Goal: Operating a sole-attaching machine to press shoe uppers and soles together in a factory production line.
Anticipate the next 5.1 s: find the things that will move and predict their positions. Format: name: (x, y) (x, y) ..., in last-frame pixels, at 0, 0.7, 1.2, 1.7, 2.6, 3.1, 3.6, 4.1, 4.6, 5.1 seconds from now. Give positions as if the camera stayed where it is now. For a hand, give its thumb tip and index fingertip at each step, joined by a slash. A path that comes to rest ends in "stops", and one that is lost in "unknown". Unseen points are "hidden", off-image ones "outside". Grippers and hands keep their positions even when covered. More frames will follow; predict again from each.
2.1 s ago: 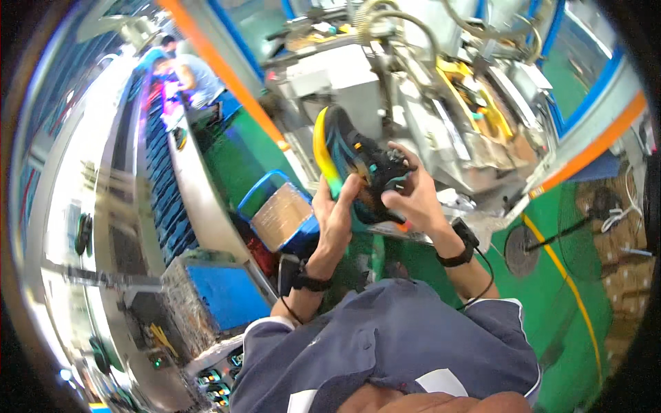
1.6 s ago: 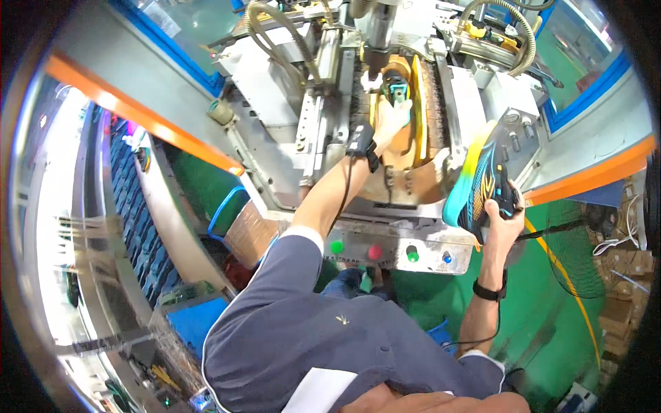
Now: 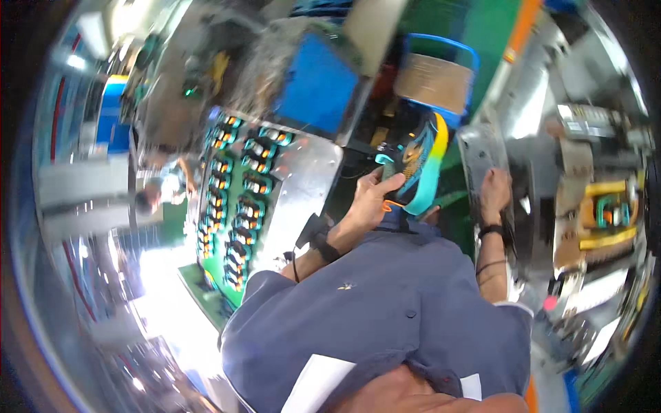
black sneaker with teal and yellow sole: (415, 165) (241, 180) (213, 162) (211, 155) hidden hidden hidden hidden hidden hidden
black sneaker with teal and yellow sole: (611, 212) (611, 212) (611, 212) (611, 212) (611, 212) (611, 212) (606, 225) (568, 228) (436, 126) (397, 190)
black sneaker with teal and yellow sole: hidden hidden (153, 51) (160, 53) (215, 74) (545, 295) (553, 354) (614, 259) (608, 236) (603, 244)
left hand: (401, 177)/(406, 169) (259, 186)/(261, 187) (221, 152)/(225, 155) (233, 150)/(224, 157) (251, 101)/(278, 54) (549, 270)/(558, 247) (603, 245)/(610, 224) (577, 221)/(577, 214) (412, 141)/(412, 132) (385, 201)/(387, 196)
right hand: (490, 172)/(492, 171) (241, 8)/(234, 6) unknown

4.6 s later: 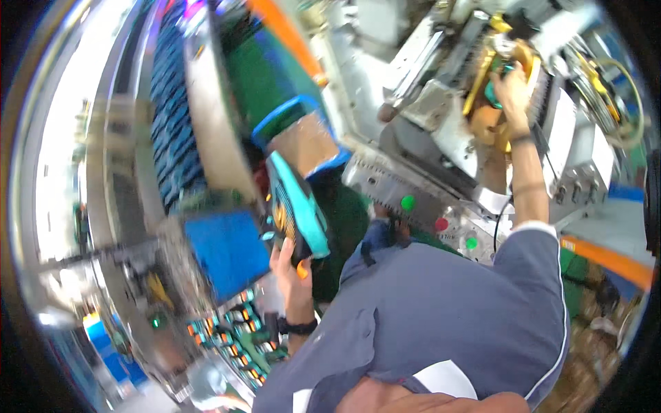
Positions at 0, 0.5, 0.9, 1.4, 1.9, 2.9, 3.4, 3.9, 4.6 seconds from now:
black sneaker with teal and yellow sole: (294, 212) (316, 288) (280, 334) (257, 336) stops
black sneaker with teal and yellow sole: (500, 83) (501, 96) (501, 96) (501, 96) (501, 96) (501, 96) (501, 96) (523, 88) (399, 144)
black sneaker with teal and yellow sole: hidden hidden hidden (103, 318) (117, 328) (229, 307) (508, 215) (562, 244) (520, 96)
left hand: (289, 242)/(288, 232) (325, 285)/(325, 278) (290, 329)/(290, 324) (263, 327)/(265, 332) (263, 320)/(262, 332) (217, 323)/(244, 303) (495, 230)/(485, 184) (525, 107)/(506, 82) (363, 185)/(358, 159)
right hand: (495, 73)/(511, 67) (396, 172)/(396, 167) (362, 149)/(362, 142) (107, 299)/(102, 299) (115, 326)/(111, 322) (191, 280)/(183, 257) (508, 236)/(527, 215) (566, 258)/(578, 254) (520, 80)/(534, 84)

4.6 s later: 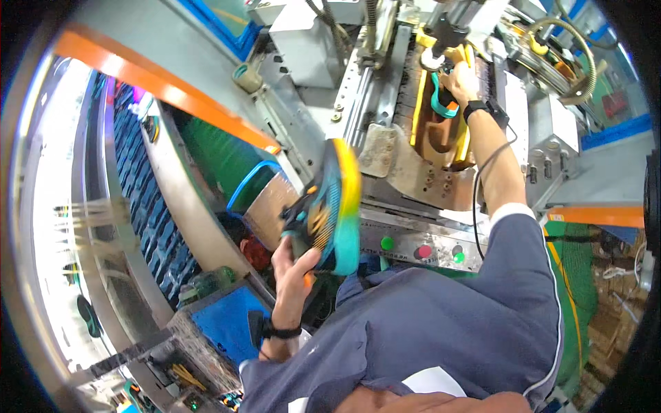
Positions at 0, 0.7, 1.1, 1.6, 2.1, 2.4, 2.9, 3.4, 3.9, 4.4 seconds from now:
black sneaker with teal and yellow sole: (325, 210) (308, 345) (307, 392) outside outside outside outside hidden hidden hidden
black sneaker with teal and yellow sole: (446, 88) (436, 96) (436, 96) (436, 96) (436, 96) (436, 96) (436, 96) (436, 96) (436, 96) (468, 86)
black sneaker with teal and yellow sole: hidden hidden hidden (133, 404) outside outside outside (221, 412) (489, 266) (561, 203)
left hand: (315, 251)/(305, 227) (323, 329)/(320, 320) (318, 364)/(318, 357) (282, 401)/(283, 400) (248, 405)/(254, 406) (257, 395)/(257, 402) (269, 390)/(268, 385) (236, 402)/(224, 369) (460, 262)/(446, 224) (474, 98)/(457, 91)
right hand: (439, 73)/(455, 69) (361, 221)/(361, 219) (346, 205)/(342, 198) (136, 372)/(130, 368) outside outside unknown

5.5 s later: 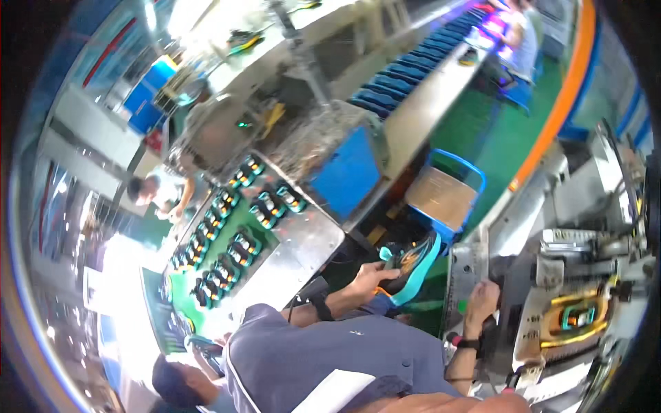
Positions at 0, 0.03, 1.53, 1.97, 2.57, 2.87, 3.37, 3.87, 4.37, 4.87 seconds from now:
black sneaker with teal and yellow sole: (411, 268) (404, 271) (255, 233) stops
black sneaker with teal and yellow sole: (578, 318) (578, 318) (578, 318) (578, 318) (578, 318) (578, 318) (575, 308) (503, 298) (414, 233) (334, 261)
black sneaker with teal and yellow sole: hidden hidden (189, 105) (200, 90) (474, 313) (504, 397) outside (581, 321) (578, 304) (577, 313)
left hand: (396, 276)/(396, 273) (390, 276)/(390, 274) (265, 237)/(255, 239) (265, 210)/(278, 209) (449, 307)/(474, 311) (500, 401)/(531, 376) (569, 340)/(580, 313) (533, 294)/(535, 290) (414, 260)/(418, 240) (320, 266)/(322, 266)
right hand: (482, 285)/(484, 283) (479, 282)/(481, 280) (190, 96)/(202, 81) (231, 91)/(208, 61) (460, 369)/(511, 352) (494, 412)/outside outside (594, 325)/(594, 335) (582, 298)/(591, 300) (458, 289)/(460, 282)

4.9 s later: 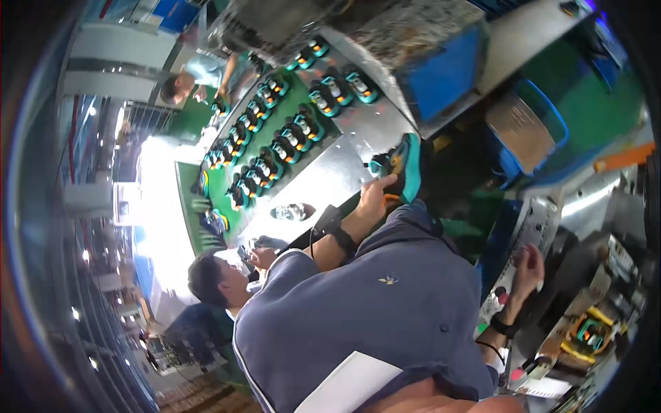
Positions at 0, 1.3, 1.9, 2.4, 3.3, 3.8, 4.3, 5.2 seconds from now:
black sneaker with teal and yellow sole: (398, 168) hidden hidden hidden hidden (313, 115) stops
left hand: (391, 175)/(392, 175) (511, 223)/(499, 221) (522, 241)/(517, 224) (519, 229)/(515, 212) (444, 208)/(441, 203) (388, 56)/(381, 38) (425, 49)/(425, 38) (436, 74)/(441, 61)
right hand: (524, 249)/(527, 243) (449, 299)/(454, 298) (396, 310)/(398, 309) (392, 287)/(393, 285) (529, 238)/(532, 238) (540, 244)/(543, 244) outside outside

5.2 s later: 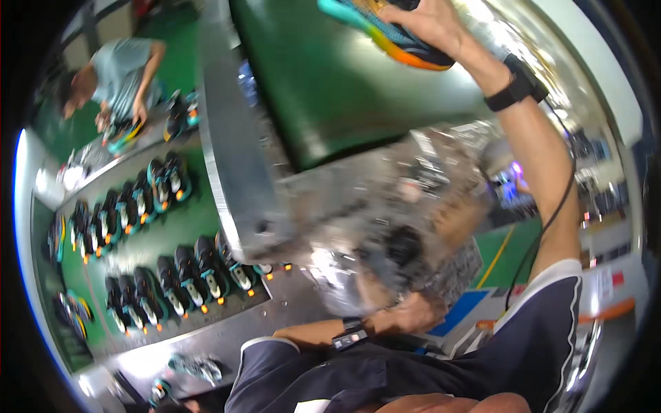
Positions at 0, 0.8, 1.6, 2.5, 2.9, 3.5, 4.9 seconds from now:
black sneaker with teal and yellow sole: hidden hidden outside (466, 363) (428, 383) (353, 357) hidden
black sneaker with teal and yellow sole: (393, 29) outside outside outside outside hidden hidden
left hand: (438, 327)/(445, 314) (485, 386)/(472, 404) outside (472, 374)/(468, 361) (422, 386)/(418, 379) (349, 366)/(340, 355) (330, 310)/(333, 314)
right hand: (387, 12)/outside outside outside (467, 412)/outside (430, 389)/(431, 388) (476, 353)/(479, 350) (549, 107)/(566, 101)

